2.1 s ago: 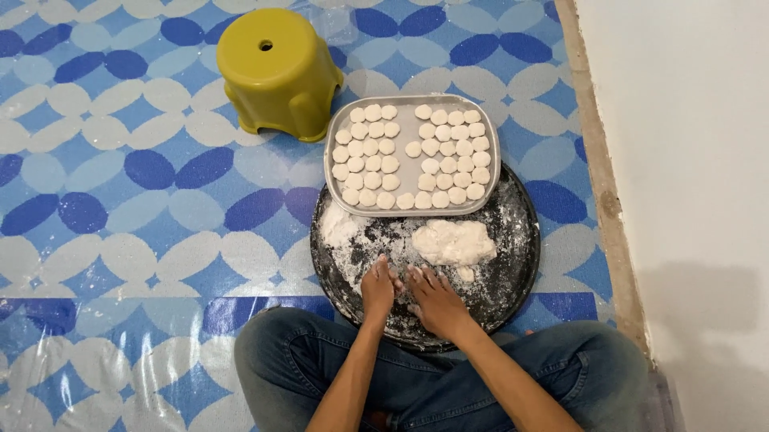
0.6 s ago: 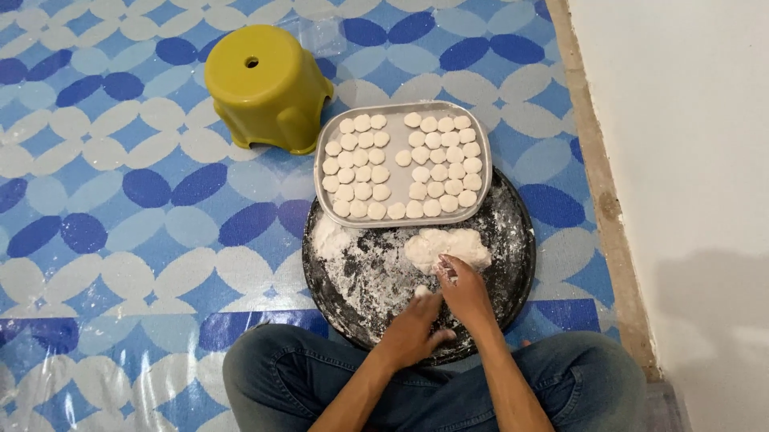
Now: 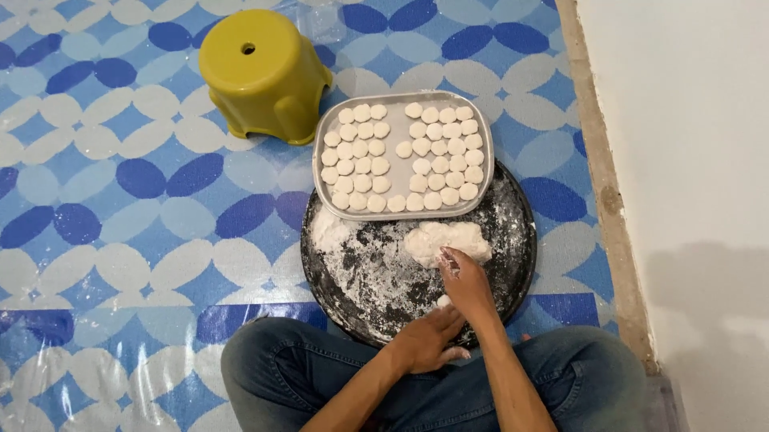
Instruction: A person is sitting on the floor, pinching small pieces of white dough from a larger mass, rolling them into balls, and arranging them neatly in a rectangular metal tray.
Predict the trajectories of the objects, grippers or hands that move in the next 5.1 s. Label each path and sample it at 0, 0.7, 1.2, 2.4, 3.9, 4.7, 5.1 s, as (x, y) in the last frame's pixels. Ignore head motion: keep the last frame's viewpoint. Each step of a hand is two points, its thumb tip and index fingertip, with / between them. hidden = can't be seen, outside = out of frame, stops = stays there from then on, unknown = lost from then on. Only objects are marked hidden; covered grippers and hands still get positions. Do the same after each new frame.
small white dough piece: (443, 301) (390, 270) (391, 270) (425, 284) (447, 280) hidden hidden
left hand: (465, 352)/(466, 310) (407, 293)/(381, 266) (388, 301)/(383, 263) (394, 288)/(401, 274) (391, 279)/(396, 271) (382, 280)/(386, 270) (400, 283)/(403, 276)
right hand: (441, 268)/(446, 251) (419, 316)/(431, 287) (413, 307)/(433, 280) (411, 327)/(427, 300) (422, 311)/(444, 286) (405, 327)/(421, 296) (447, 326)/(455, 300)

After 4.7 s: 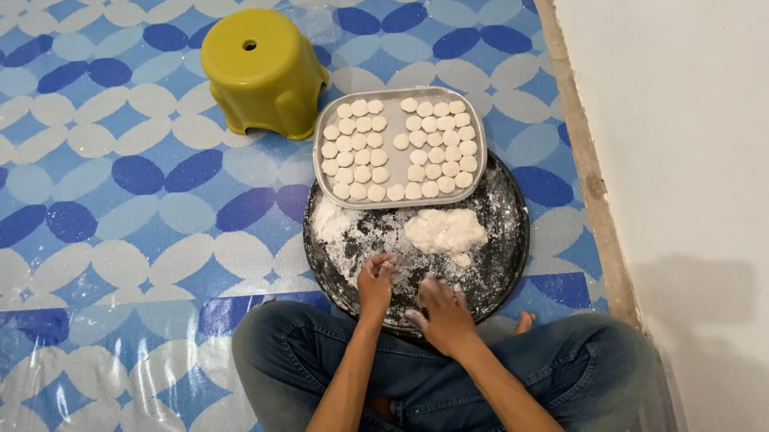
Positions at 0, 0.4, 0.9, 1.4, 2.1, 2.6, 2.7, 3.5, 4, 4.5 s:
small white dough piece: hidden hidden (434, 305) (433, 303) (430, 301) (428, 300) (427, 302) (425, 301) (427, 301) (431, 259)
left hand: (387, 268)/(391, 259) (406, 269)/(408, 264) (426, 308)/(430, 296) (425, 310)/(432, 294) (422, 316)/(434, 290) (417, 308)/(424, 282) (418, 304)/(422, 276) (419, 314)/(420, 283) (419, 315)/(422, 284) (393, 283)/(393, 259)
right hand: (412, 312)/(425, 283) (451, 311)/(458, 287) (452, 313)/(468, 293) (448, 321)/(457, 299) (441, 311)/(455, 289) (438, 310)/(445, 285) (439, 318)/(445, 291) (433, 307)/(438, 291) (439, 306)/(442, 284) (417, 302)/(423, 275)

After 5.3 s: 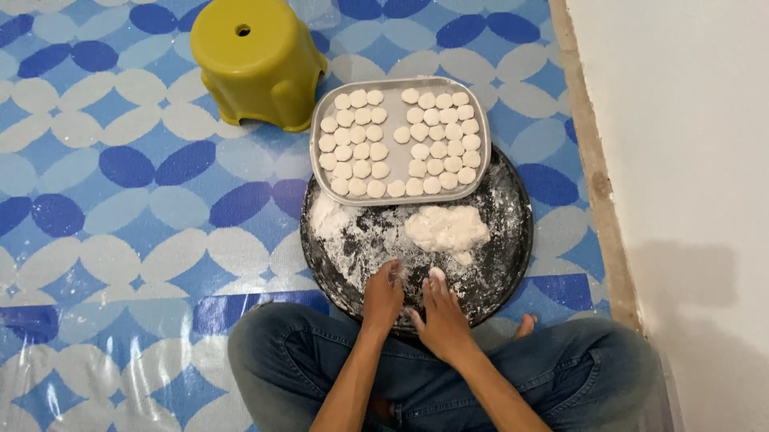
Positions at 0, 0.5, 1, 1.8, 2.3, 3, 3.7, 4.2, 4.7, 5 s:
small white dough piece: (436, 275) (438, 264) (432, 269) (421, 277) (420, 283) (414, 269) (416, 278) (421, 282) (419, 274) (418, 269)
left hand: (397, 277)/(397, 259) (396, 274)/(396, 260) (394, 272)/(398, 268) (390, 270)/(393, 261) (402, 272)/(401, 267) (410, 264)/(413, 260) (425, 298)/(404, 256) (426, 296)/(417, 265) (412, 276)/(402, 262) (412, 271)/(403, 257)
right hand: (409, 303)/(427, 275) (409, 293)/(424, 270) (417, 287)/(424, 266) (400, 301)/(400, 277) (418, 283)/(419, 267) (422, 272)/(424, 261) (417, 281)/(417, 270) (424, 278)/(428, 261) (425, 277)/(432, 257) (416, 283)/(425, 257)

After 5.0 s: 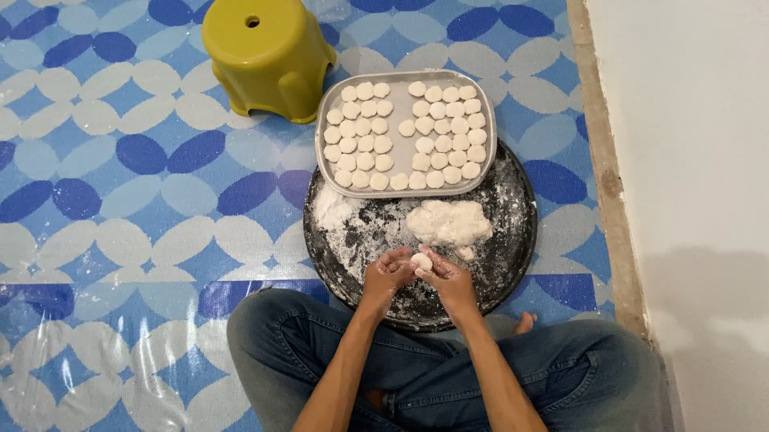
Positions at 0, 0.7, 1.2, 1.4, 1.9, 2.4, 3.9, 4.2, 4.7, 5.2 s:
left hand: (414, 264)/(406, 249) (416, 271)/(410, 259) (412, 262)/(412, 259) (413, 262)/(411, 254) (421, 280)/(409, 253) (418, 274)/(401, 245) (416, 271)/(406, 256) (409, 264)/(400, 256) stops
right hand: (417, 276)/(428, 250) (428, 270)/(433, 259) (421, 271)/(429, 255) (419, 274)/(430, 255) (426, 269)/(429, 258) (430, 262)/(429, 254) (425, 272)/(432, 256) (425, 272)/(431, 254) (430, 266)/(436, 257) (418, 274)/(425, 255)

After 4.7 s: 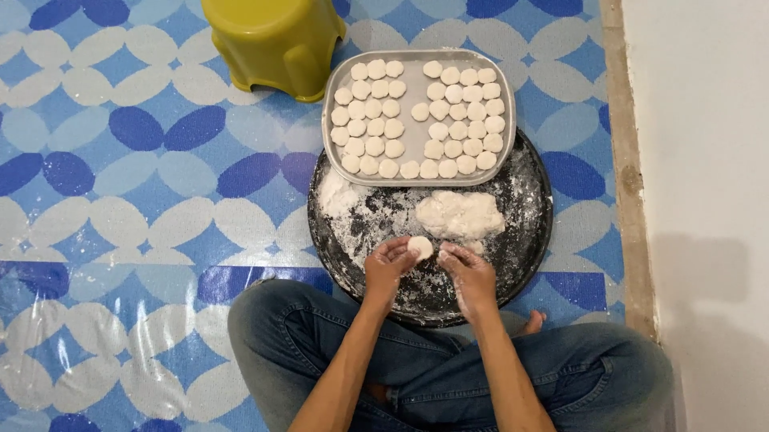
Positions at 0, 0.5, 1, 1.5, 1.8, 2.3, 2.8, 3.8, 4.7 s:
small white dough piece: (419, 247) (428, 255) (423, 251) (427, 250) (426, 247) (416, 160) (420, 134) stops
left hand: (419, 255)/(408, 240) (420, 251)/(412, 237) (421, 253)/(411, 234) (423, 258)/(415, 241) (420, 245)/(419, 237) (412, 158)/(408, 150) (413, 127)/(412, 122) (411, 122)/(420, 90) (402, 150)/(410, 129)
right hand: (442, 257)/(448, 247) (429, 265)/(437, 246) (433, 259)/(438, 238) (434, 258)/(443, 243) (439, 253)/(442, 241) (451, 233)/(448, 221) stops

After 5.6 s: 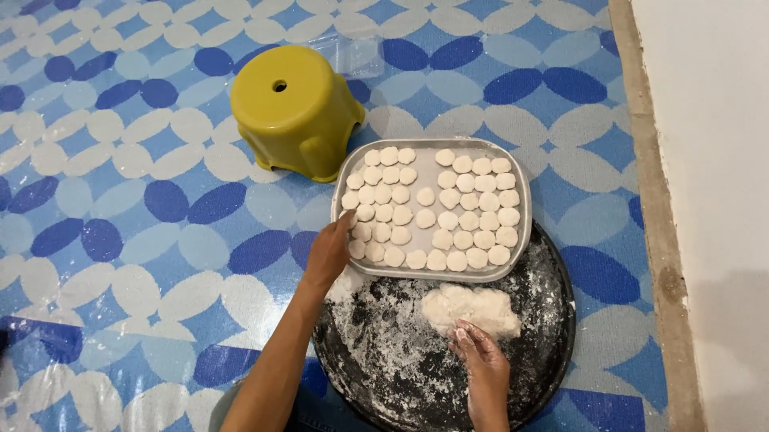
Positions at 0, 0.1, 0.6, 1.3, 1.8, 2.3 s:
left hand: (350, 234)/(352, 212) (351, 234)/(353, 211) (355, 237)/(356, 214) (377, 238)/(382, 220) (389, 244)/(395, 223) (403, 243)/(396, 231)

